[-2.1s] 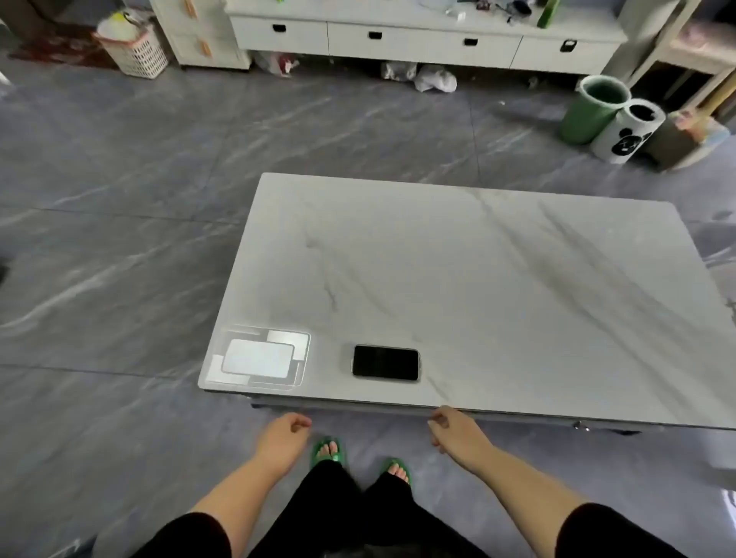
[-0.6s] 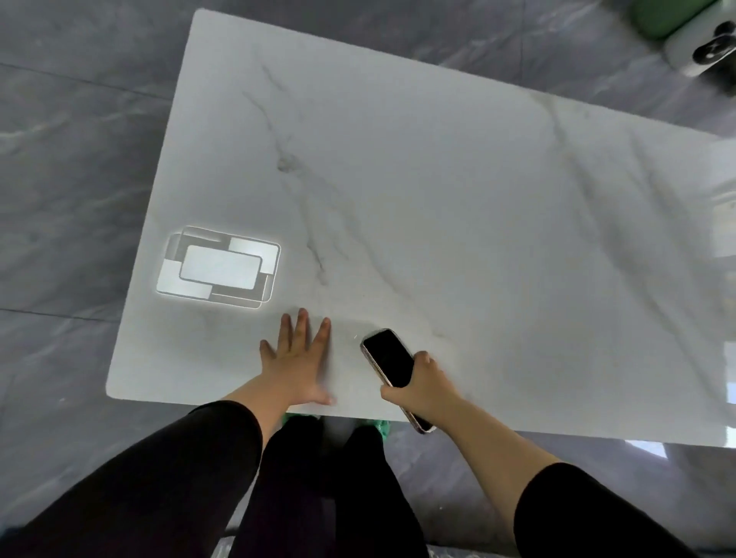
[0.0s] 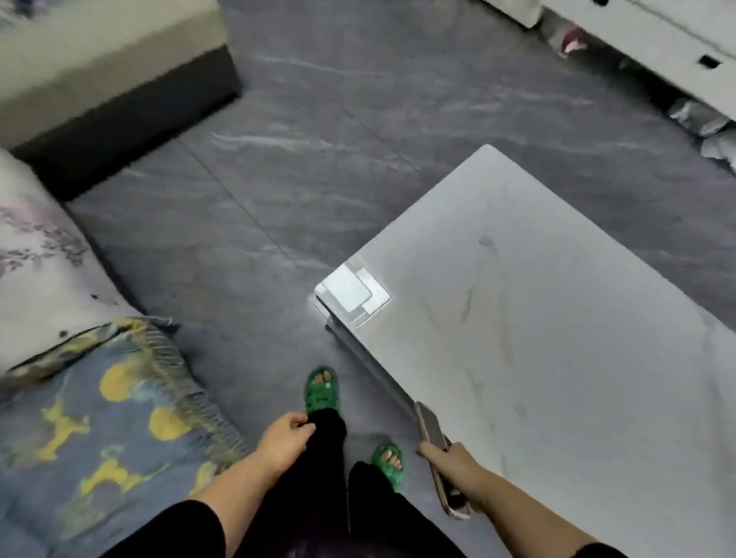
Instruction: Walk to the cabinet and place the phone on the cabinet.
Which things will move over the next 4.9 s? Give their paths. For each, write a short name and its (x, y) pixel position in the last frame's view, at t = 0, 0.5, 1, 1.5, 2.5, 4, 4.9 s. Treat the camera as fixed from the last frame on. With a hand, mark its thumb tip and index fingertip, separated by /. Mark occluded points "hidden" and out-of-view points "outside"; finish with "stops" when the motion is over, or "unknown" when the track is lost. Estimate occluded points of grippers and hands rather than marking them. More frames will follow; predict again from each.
black smartphone: (440, 458) (237, 309) (277, 201) (327, 54) outside outside outside
left hand: (313, 431)/(307, 428) (138, 401)/(132, 406) (155, 190)/(156, 188) (230, 76)/(233, 82) outside/(467, 7) outside outside
right hand: (418, 450)/(435, 466) (244, 322)/(269, 321) (288, 229)/(301, 240) (329, 85)/(335, 110) (510, 45)/(501, 66) outside outside

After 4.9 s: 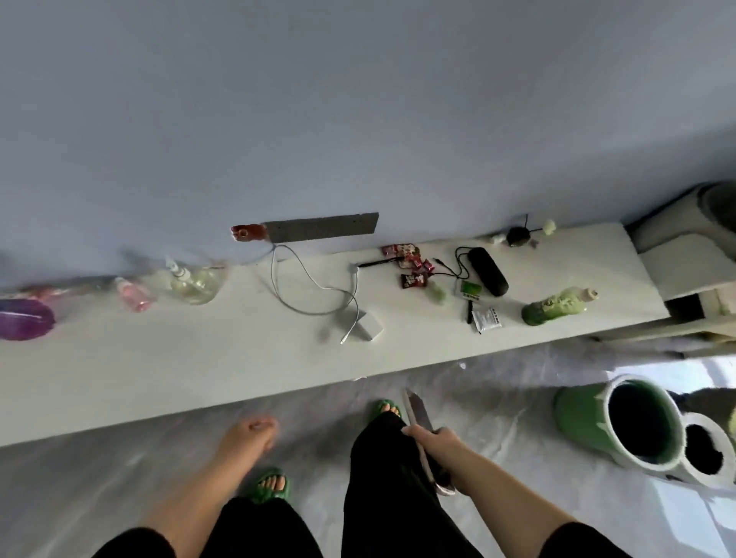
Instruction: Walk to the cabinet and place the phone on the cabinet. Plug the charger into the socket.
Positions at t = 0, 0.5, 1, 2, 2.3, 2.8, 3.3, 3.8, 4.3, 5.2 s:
black smartphone: (427, 442) (401, 300) (390, 288) (374, 283) stops
white charger plug: (368, 327) (368, 327) (368, 327) (368, 325) (368, 316) (384, 319) (330, 256) (323, 240) stops
left hand: (274, 429)/(279, 434) (333, 348)/(303, 334) (356, 350)/(306, 315) (331, 333)/(278, 318) (329, 335)/(275, 319) (322, 325)/(272, 315) (326, 312)/(265, 309) stops
right hand: (403, 427)/(416, 447) (393, 332)/(415, 331) (383, 317)/(414, 308) (363, 332)/(378, 317) (361, 325)/(374, 317) (378, 327)/(390, 318) (326, 257)/(323, 265) (322, 241)/(319, 250) (320, 240)/(318, 244) (321, 236)/(320, 240)

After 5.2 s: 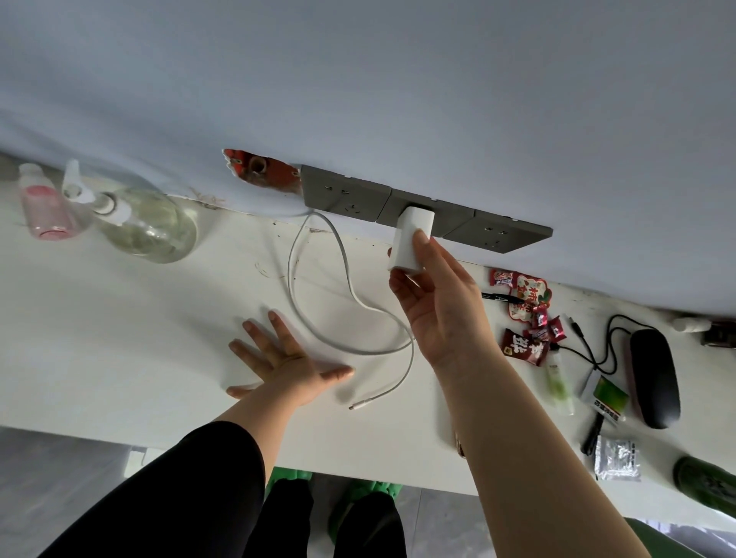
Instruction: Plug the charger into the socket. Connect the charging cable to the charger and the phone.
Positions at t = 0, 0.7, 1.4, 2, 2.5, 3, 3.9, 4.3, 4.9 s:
white charging cable: (321, 337) (321, 337) (327, 340) (349, 339) (340, 346) stops
right hand: (412, 238)/(403, 238) (438, 300)/(428, 302) (433, 313)/(435, 312) (473, 316)/(459, 313) (383, 321)/(382, 333) (389, 297)/(388, 313) (384, 297)/(384, 312) (383, 297)/(381, 311) (387, 290)/(385, 300)

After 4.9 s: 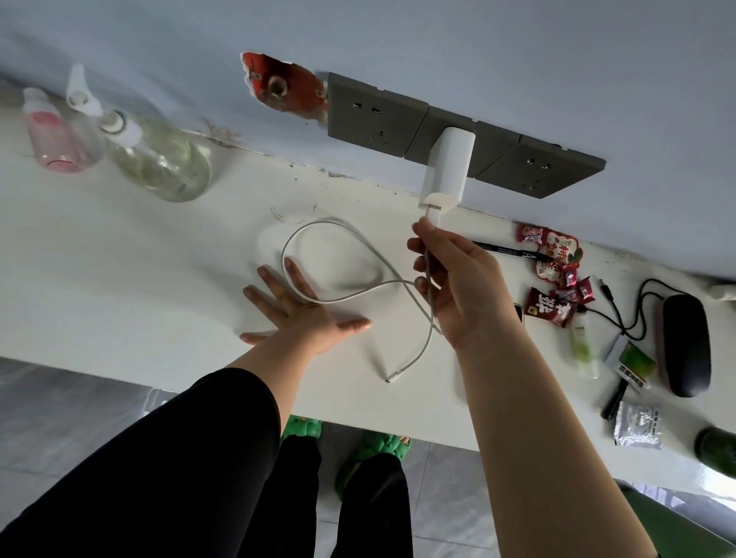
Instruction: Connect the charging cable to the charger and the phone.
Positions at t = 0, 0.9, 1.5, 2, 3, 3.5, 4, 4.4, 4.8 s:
black smartphone: (519, 313) (519, 313) (519, 313) (626, 426) outside hidden hidden hidden hidden
white charging cable: (362, 290) (374, 288) (364, 303) (374, 277) (518, 310) (493, 367) (460, 367) (447, 356) (449, 359)
left hand: (379, 324)/(286, 260) (379, 323)/(284, 257) (327, 364)/(293, 320) (509, 352)/(555, 324) (521, 463)/(525, 365) outside/(403, 395) outside/(380, 399) outside/(380, 416) outside/(384, 423)
right hand: (416, 226)/(414, 237) (407, 365)/(411, 361) (442, 408)/(439, 393) (519, 428)/(519, 437) (672, 432)/(655, 433) outside/(643, 547) (607, 550)/outside (577, 545)/(582, 557) (581, 556)/(572, 552)

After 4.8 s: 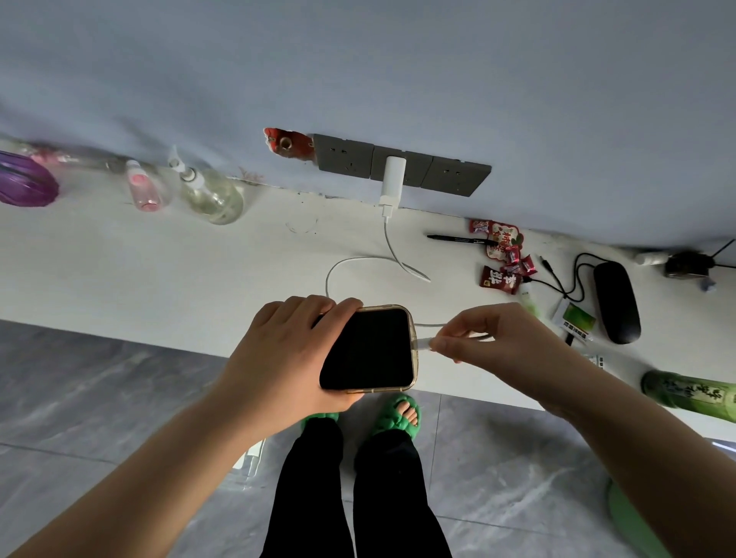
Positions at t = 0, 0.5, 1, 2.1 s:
black smartphone: (355, 350) (351, 348) (340, 341) (313, 286)
white charging cable: (363, 258) (362, 258) (350, 255) (391, 273)
left hand: (356, 388)/(347, 312) (352, 386)/(342, 316) (324, 373)/(323, 302) (287, 308)/(280, 259)
right hand: (429, 340)/(432, 348) (417, 356)/(415, 311) (353, 367)/(348, 304) (329, 307)/(337, 259)

